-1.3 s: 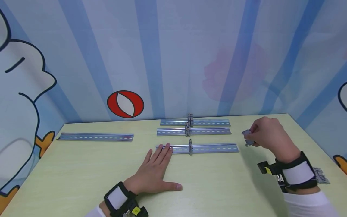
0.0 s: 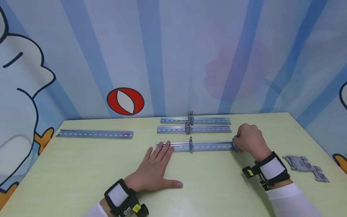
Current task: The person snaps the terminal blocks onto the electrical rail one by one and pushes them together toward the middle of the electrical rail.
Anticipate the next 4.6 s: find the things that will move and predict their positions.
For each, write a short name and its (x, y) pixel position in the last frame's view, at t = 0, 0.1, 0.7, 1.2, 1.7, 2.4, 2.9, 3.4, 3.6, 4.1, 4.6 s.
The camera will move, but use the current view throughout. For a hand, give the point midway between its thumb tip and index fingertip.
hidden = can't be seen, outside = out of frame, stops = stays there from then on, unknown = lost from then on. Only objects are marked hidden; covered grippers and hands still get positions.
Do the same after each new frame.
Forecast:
grey terminal block: (235, 143) (234, 143) (235, 145) (236, 145) (235, 144) (224, 144) (218, 144) (210, 144) (207, 144) (203, 144) (196, 144)
right hand: (235, 139) (235, 139) (232, 139) (230, 140) (230, 140) (220, 140) (213, 139) (205, 139) (202, 139) (198, 140) (194, 140)

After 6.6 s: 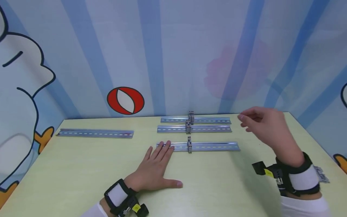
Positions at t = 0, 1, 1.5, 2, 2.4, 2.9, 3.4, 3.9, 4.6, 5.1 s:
grey terminal block: (294, 163) (294, 163) (291, 160) (288, 158) (288, 157) (266, 149) (244, 141) (236, 144) stops
right hand: (233, 116) (295, 142) unknown

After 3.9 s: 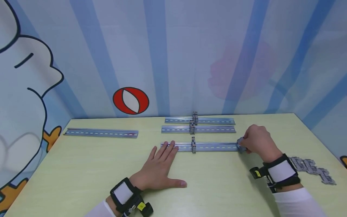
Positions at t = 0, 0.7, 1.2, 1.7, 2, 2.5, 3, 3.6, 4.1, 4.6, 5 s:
grey terminal block: (241, 145) (240, 144) (238, 145) (239, 144) (238, 145) (221, 144) (210, 144) (201, 144) (197, 144) (197, 144) (194, 143)
right hand: (239, 143) (239, 140) (236, 140) (237, 140) (235, 141) (218, 142) (205, 140) (198, 140) (195, 141) (217, 142) (231, 142)

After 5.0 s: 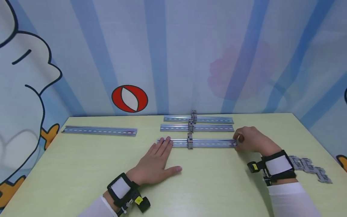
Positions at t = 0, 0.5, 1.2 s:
grey terminal block: (190, 142) (187, 135) (186, 131)
grey terminal block: (192, 142) (188, 135) (188, 131)
grey terminal block: (189, 142) (185, 135) (185, 131)
slotted metal rail: (197, 143) (194, 137) (194, 133)
left hand: (176, 151) (173, 144) (167, 134)
right hand: (229, 142) (224, 136) (225, 126)

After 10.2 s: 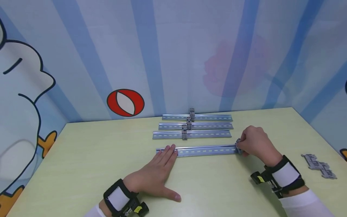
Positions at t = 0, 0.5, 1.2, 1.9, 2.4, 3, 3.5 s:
grey terminal block: (239, 146) (239, 146) (226, 148) (214, 148) (196, 148) (188, 150) hidden
right hand: (236, 144) (233, 141) (220, 142) (210, 143) (193, 144) (183, 145) unknown

